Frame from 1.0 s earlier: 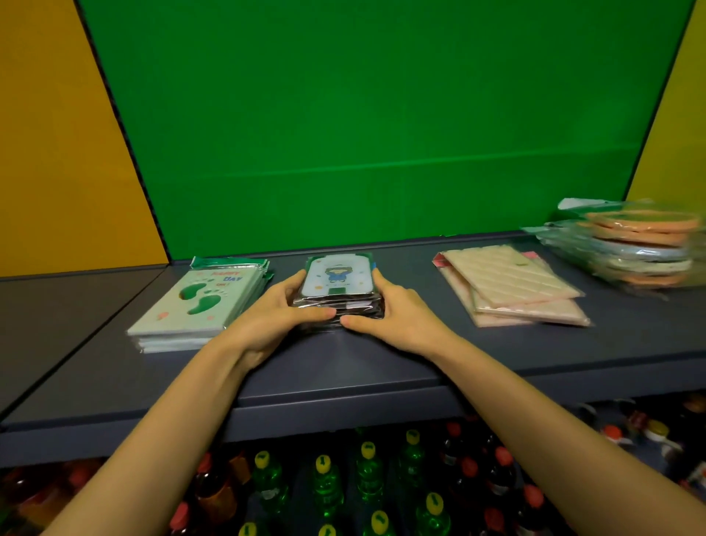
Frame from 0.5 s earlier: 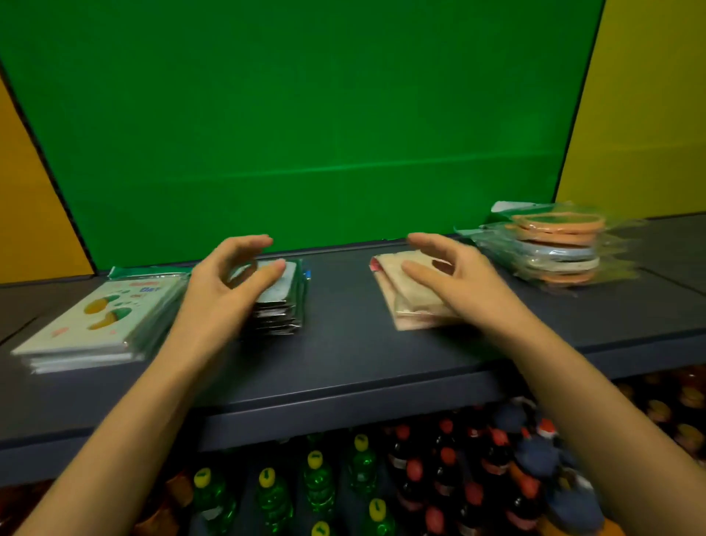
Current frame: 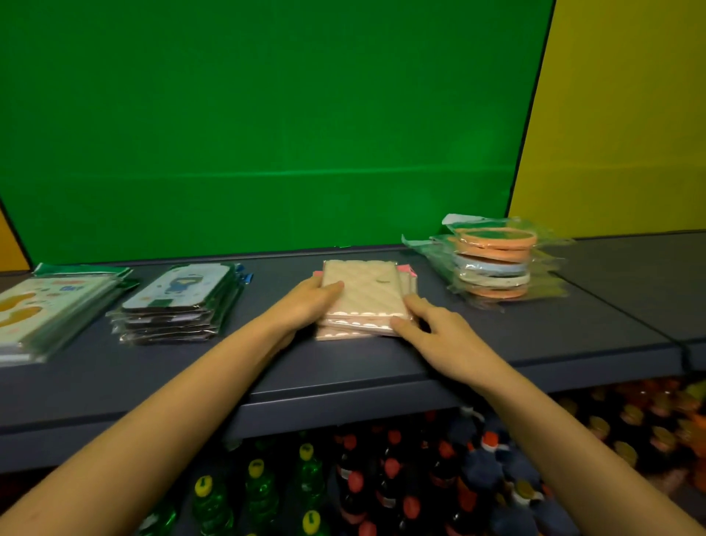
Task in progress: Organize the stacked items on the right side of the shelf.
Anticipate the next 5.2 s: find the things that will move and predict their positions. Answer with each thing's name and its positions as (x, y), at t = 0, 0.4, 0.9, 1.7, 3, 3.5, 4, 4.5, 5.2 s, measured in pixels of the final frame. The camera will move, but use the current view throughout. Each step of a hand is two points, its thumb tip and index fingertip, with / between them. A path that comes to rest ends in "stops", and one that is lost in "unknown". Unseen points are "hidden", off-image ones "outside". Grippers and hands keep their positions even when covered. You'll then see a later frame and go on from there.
stack of cream quilted packets: (363, 298) (369, 298) (358, 296) (337, 297) (329, 298) stops
left hand: (348, 281)/(343, 284) (351, 296)/(347, 276) (351, 285)/(324, 270) (317, 291)/(302, 264) (459, 243)/(478, 249) (453, 234)/(476, 247) (438, 232)/(464, 246) (438, 237)/(461, 244) (468, 226)/(488, 242)
right hand: (392, 317)/(391, 303) (392, 290)/(393, 283) (384, 279)/(381, 276) (359, 277)/(372, 260) (526, 237)/(503, 233) (520, 244)/(514, 244) (522, 244)/(510, 240) (523, 233)/(520, 237) (533, 223)/(501, 236)

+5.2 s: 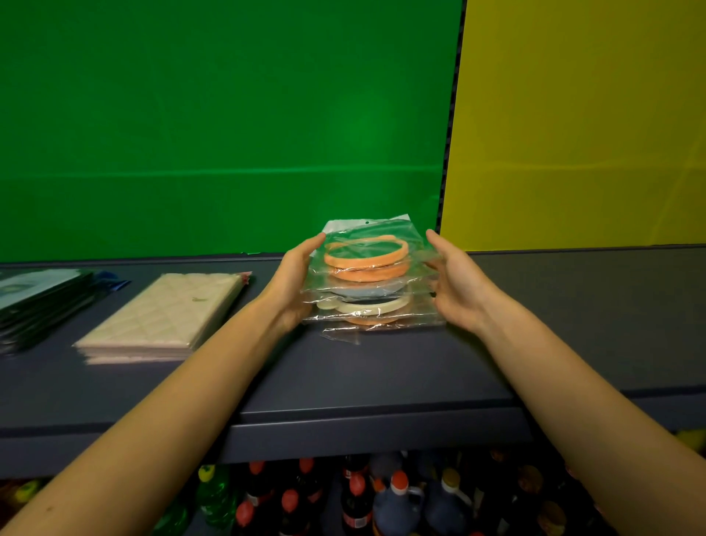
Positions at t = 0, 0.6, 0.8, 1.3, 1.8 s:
left hand: (331, 237)/(352, 256) (329, 237)/(349, 256) (329, 235)/(347, 254) (327, 237)/(342, 252) (282, 231)/(279, 211)
right hand: (422, 234)/(396, 248) (411, 241)/(386, 254) (411, 240)/(389, 251) (413, 236)/(395, 247) (436, 230)/(433, 221)

